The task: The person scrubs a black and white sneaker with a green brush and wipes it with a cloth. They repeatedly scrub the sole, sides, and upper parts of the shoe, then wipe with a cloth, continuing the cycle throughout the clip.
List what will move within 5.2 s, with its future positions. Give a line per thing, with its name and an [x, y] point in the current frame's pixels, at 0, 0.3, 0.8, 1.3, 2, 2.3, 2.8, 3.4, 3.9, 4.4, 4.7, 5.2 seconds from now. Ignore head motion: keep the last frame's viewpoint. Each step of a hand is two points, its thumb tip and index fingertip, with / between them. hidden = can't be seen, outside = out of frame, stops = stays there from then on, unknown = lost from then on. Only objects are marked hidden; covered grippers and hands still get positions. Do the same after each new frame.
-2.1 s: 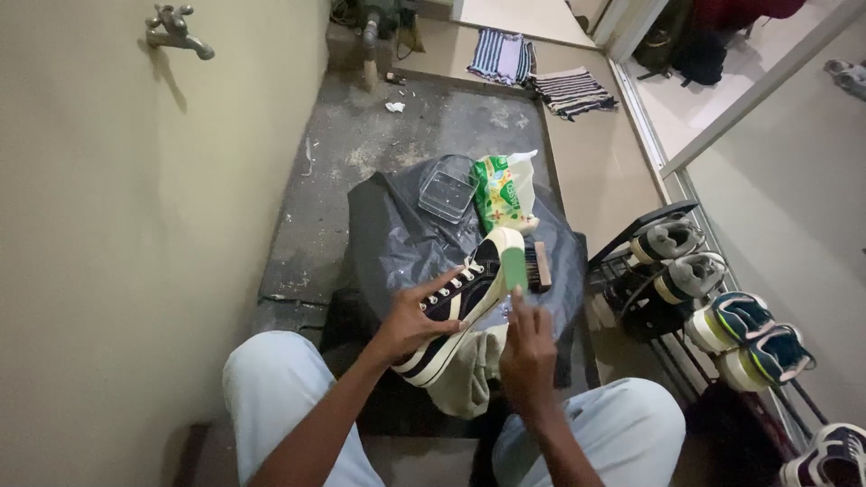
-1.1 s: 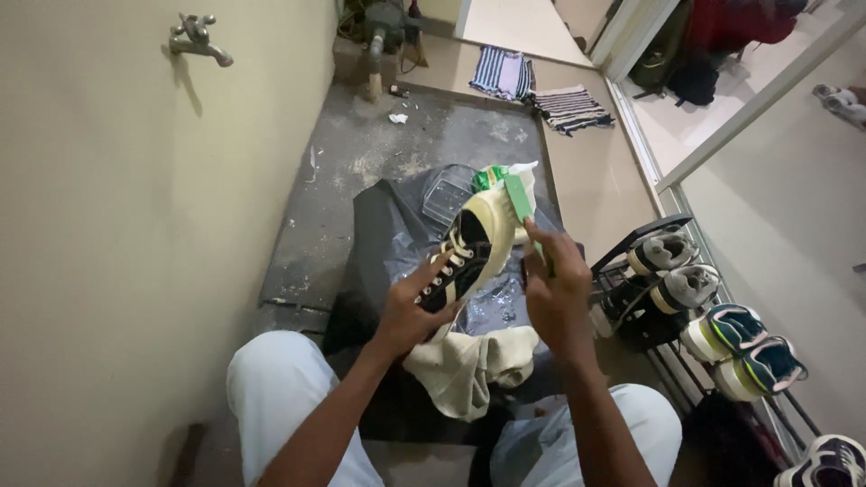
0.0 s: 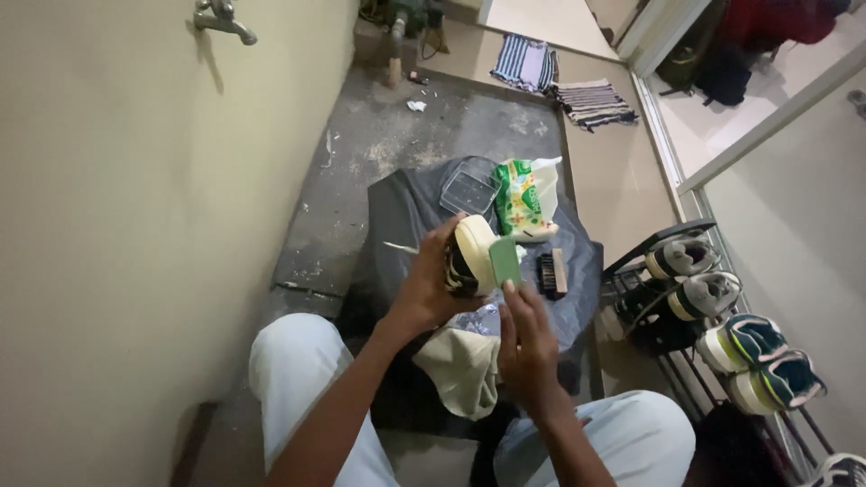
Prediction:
black and white sneaker: [467, 258] [474, 265] [486, 277] [496, 288] [479, 302] [475, 276] [475, 297] [478, 306] [469, 306] [471, 303] [463, 304] [458, 309]
green plastic brush: [507, 272] [511, 279] [526, 280] [539, 284] [563, 338] [565, 329] [548, 345] [534, 359] [532, 359] [535, 335] [513, 302] [446, 256]
left hand: [487, 305]/[459, 217] [491, 305]/[469, 225] [501, 314]/[485, 237] [506, 322]/[498, 246] [502, 326]/[501, 267] [488, 282]/[512, 257] [499, 311]/[517, 290] [488, 320]/[488, 288] [464, 281]/[421, 273] [450, 271]/[434, 286] [444, 277]/[442, 266] [438, 274]/[434, 264]
right hand: [502, 313]/[506, 290] [512, 317]/[512, 298] [525, 320]/[528, 296] [536, 322]/[539, 304] [574, 386]/[567, 349] [569, 372]/[564, 344] [549, 379]/[546, 361] [539, 396]/[537, 370] [540, 395]/[535, 371] [541, 357]/[537, 348] [530, 320]/[521, 315] [456, 270]/[447, 265]

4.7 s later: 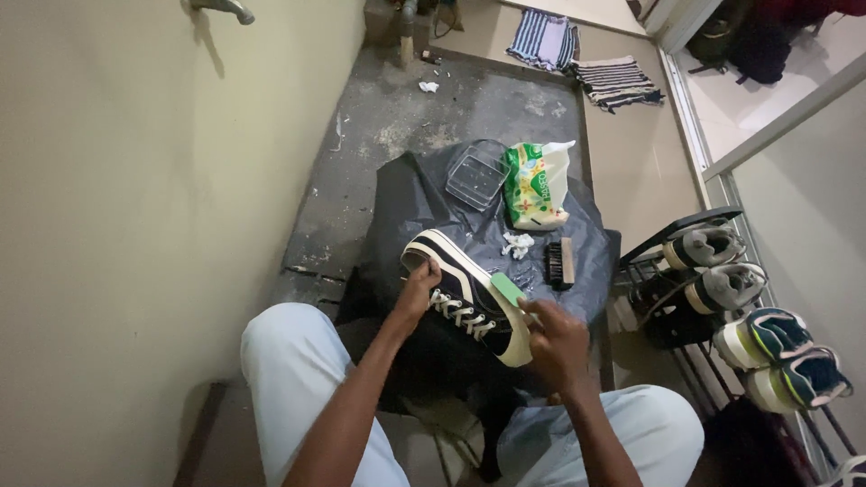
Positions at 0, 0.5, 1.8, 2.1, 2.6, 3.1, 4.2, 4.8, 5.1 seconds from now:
black and white sneaker: [465, 295] [461, 300] [441, 284] [440, 289] [435, 290] [438, 299] [434, 281] [437, 281] [445, 282]
green plastic brush: [514, 295] [447, 247] [526, 300] [526, 300] [526, 300] [526, 300] [537, 285] [558, 294] [543, 290]
beige cloth: [444, 417] hidden hidden hidden hidden [539, 403] [511, 308] stops
left hand: [445, 267]/[444, 256] [440, 264]/[438, 253] [406, 256]/[402, 243] [406, 255]/[404, 241] [403, 255]/[393, 271] [416, 248]/[429, 240] [413, 233]/[419, 260] [416, 234]/[413, 272] [421, 243]/[420, 284]
right hand: [531, 315]/[522, 309] [457, 261]/[448, 255] [461, 444]/[460, 435] [428, 459]/[428, 442] [448, 438]/[440, 417] [586, 383]/[574, 372] [542, 309]/[554, 296] [549, 304]/[554, 295] [549, 312]/[546, 291]

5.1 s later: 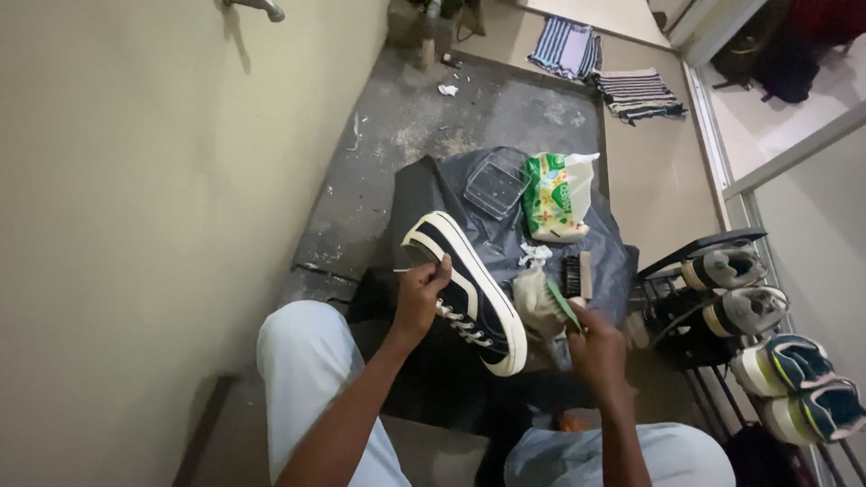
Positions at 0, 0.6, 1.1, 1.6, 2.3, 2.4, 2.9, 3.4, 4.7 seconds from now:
black and white sneaker: [467, 292] [459, 307] [452, 310] [452, 311] [501, 279] [518, 280] [502, 296] [487, 307] [489, 316]
green plastic brush: [564, 306] [538, 191] [505, 186] [506, 190] [610, 254] [616, 267] [575, 305] [552, 322] [536, 303]
left hand: [445, 251]/[442, 293] [483, 245]/[469, 252] [484, 251]/[475, 254] [479, 262]/[474, 259] [511, 240]/[508, 256] [519, 235]/[517, 256] [507, 249]/[490, 282] [496, 260]/[465, 286] [505, 265]/[513, 281]
right hand: [569, 328]/[567, 306] [536, 222]/[545, 197] [514, 202]/[511, 192] [515, 206]/[511, 197] [618, 273]/[619, 264] [626, 287]/[628, 281] [590, 324]/[590, 322] [577, 342]/[572, 352] [562, 316]/[555, 321]

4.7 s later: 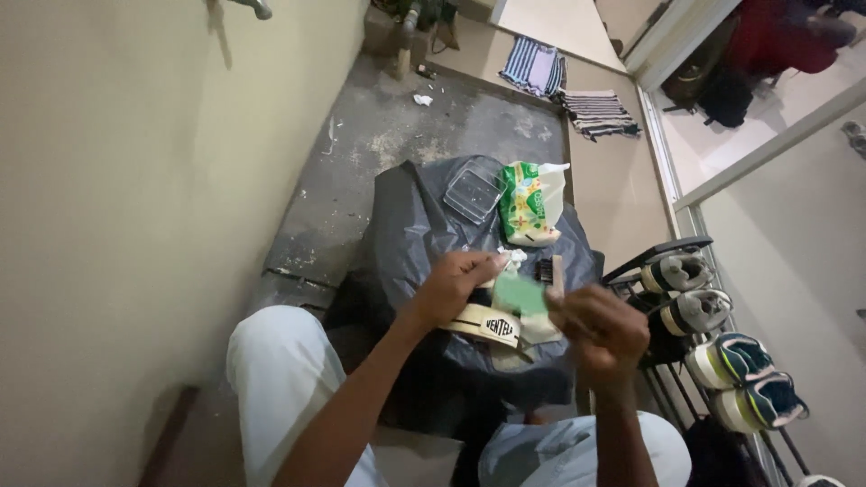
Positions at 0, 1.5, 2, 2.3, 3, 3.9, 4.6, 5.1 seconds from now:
black and white sneaker: [480, 311] [491, 310] [501, 317] [494, 317] [497, 309] [493, 317] [493, 314] [494, 309]
green plastic brush: [529, 296] [538, 324] [546, 298] [553, 299] [538, 339] [541, 314] [539, 321] [525, 327]
left hand: [497, 263]/[503, 279] [510, 264]/[485, 289] [515, 267]/[497, 293] [497, 269]/[504, 288] [509, 269]/[506, 294] [508, 271]/[492, 296] stops
right hand: [552, 309]/[545, 314] [557, 337]/[557, 338] [566, 316]/[564, 306] [564, 318]/[566, 318] [565, 344]/[552, 336] [572, 320]/[562, 323] [565, 329]/[558, 337] [545, 337]/[541, 337]

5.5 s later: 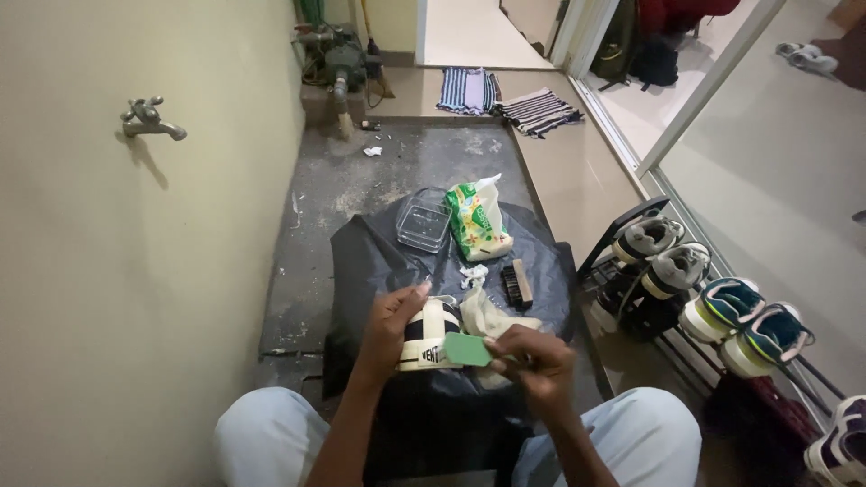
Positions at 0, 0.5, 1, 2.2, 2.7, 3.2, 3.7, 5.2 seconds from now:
black and white sneaker: [430, 333] [419, 330] [413, 327] [409, 328] stops
green plastic brush: [475, 352] [469, 352] [460, 346] [451, 356] [450, 352] [448, 361] [447, 359] [559, 298]
left hand: [428, 290]/[426, 316] [414, 289]/[416, 313] [408, 285]/[401, 314] [406, 285]/[398, 311] [400, 284]/[398, 311] [399, 280]/[397, 309] [401, 279]/[398, 308] [392, 278]/[402, 304]
right hand: [492, 360]/[491, 353] [480, 360]/[479, 354] [468, 360]/[468, 355] [452, 377]/[458, 375] [451, 377]/[458, 370] [450, 389]/[453, 385] [448, 389]/[451, 380] [571, 311]/[569, 307]

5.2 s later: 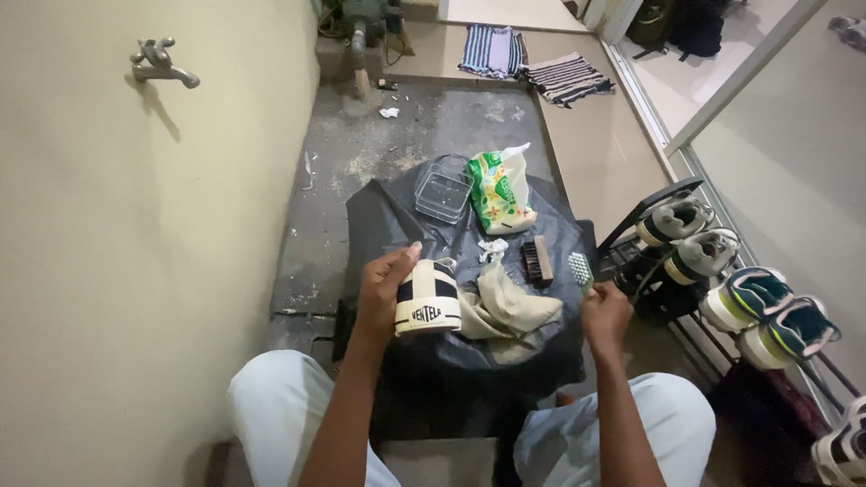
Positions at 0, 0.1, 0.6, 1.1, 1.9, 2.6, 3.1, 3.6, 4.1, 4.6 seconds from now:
beige cloth: [509, 311] [509, 311] [505, 309] [526, 342] [460, 312] [461, 332] [465, 336] [474, 341] [467, 333] [477, 336]
left hand: [415, 248]/[424, 276] [419, 246]/[428, 275] [414, 249]/[424, 274] [415, 247]/[424, 268] [435, 261]/[456, 264] [430, 258]/[408, 290] [427, 263]/[410, 295] [424, 260]/[425, 292] [419, 259]/[413, 289] [427, 262]/[418, 292]
right hand: [591, 291]/[589, 288] [583, 287]/[585, 286] [551, 316]/[551, 312] [578, 299]/[572, 314] [446, 321]/[452, 336] [465, 353]/[459, 361] [475, 349]/[469, 359] [481, 359]/[482, 382] [458, 355]/[458, 357] [463, 359]/[461, 372]

